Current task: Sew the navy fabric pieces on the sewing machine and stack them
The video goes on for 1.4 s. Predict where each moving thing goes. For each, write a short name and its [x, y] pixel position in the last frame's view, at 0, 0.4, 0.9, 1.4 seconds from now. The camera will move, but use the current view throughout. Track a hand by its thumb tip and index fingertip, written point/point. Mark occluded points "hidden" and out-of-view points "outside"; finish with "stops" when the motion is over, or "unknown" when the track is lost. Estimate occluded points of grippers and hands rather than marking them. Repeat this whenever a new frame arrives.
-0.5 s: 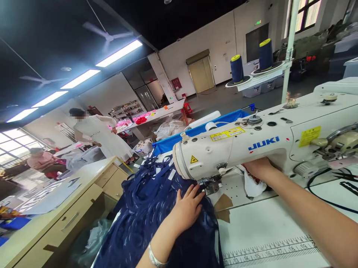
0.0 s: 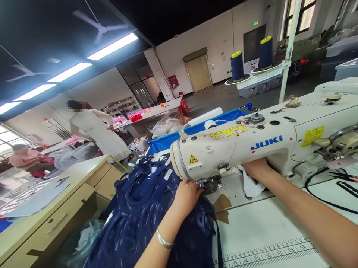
navy fabric piece: [196, 227] [198, 227] [199, 234] [200, 234]
left hand: [201, 189]/[198, 193] [201, 192]/[200, 191] [206, 194]/[208, 194] [206, 194]/[206, 194]
right hand: [237, 154]/[233, 143] [229, 160]/[226, 155] [204, 192]/[209, 193] unknown

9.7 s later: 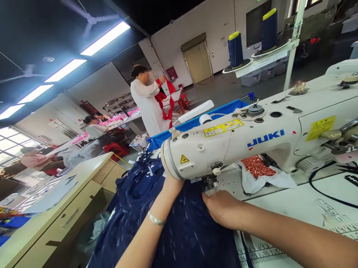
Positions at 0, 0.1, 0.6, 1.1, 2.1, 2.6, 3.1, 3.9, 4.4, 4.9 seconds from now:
navy fabric piece: [199, 223] [200, 225] [202, 228] [206, 227] [209, 226] [210, 228] [213, 228] [215, 229] [211, 228] [209, 228]
right hand: [214, 208]/[205, 195] [212, 207]/[205, 199] [207, 200]/[210, 201] [209, 181]/[208, 175] [211, 179]/[212, 178] [207, 178]/[208, 174] [216, 177]/[213, 178] [213, 177]/[216, 176] [209, 177]/[212, 179] [208, 177]/[210, 182]

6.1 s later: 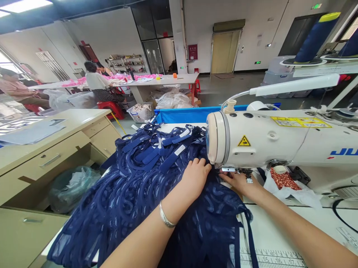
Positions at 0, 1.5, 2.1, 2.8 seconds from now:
left hand: [207, 171]/[207, 172] [217, 181]/[217, 182] [218, 182]/[219, 183] [220, 182]/[216, 182]
right hand: [223, 176]/[222, 175] [238, 175]/[242, 177] [220, 181]/[217, 182] [221, 180]/[220, 183]

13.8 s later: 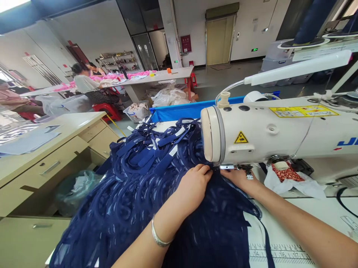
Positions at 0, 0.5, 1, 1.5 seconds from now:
left hand: [207, 179]/[214, 172] [209, 180]/[210, 178] [205, 177]/[213, 173] [204, 176]/[213, 173]
right hand: [223, 167]/[222, 170] [228, 171]/[220, 169] stops

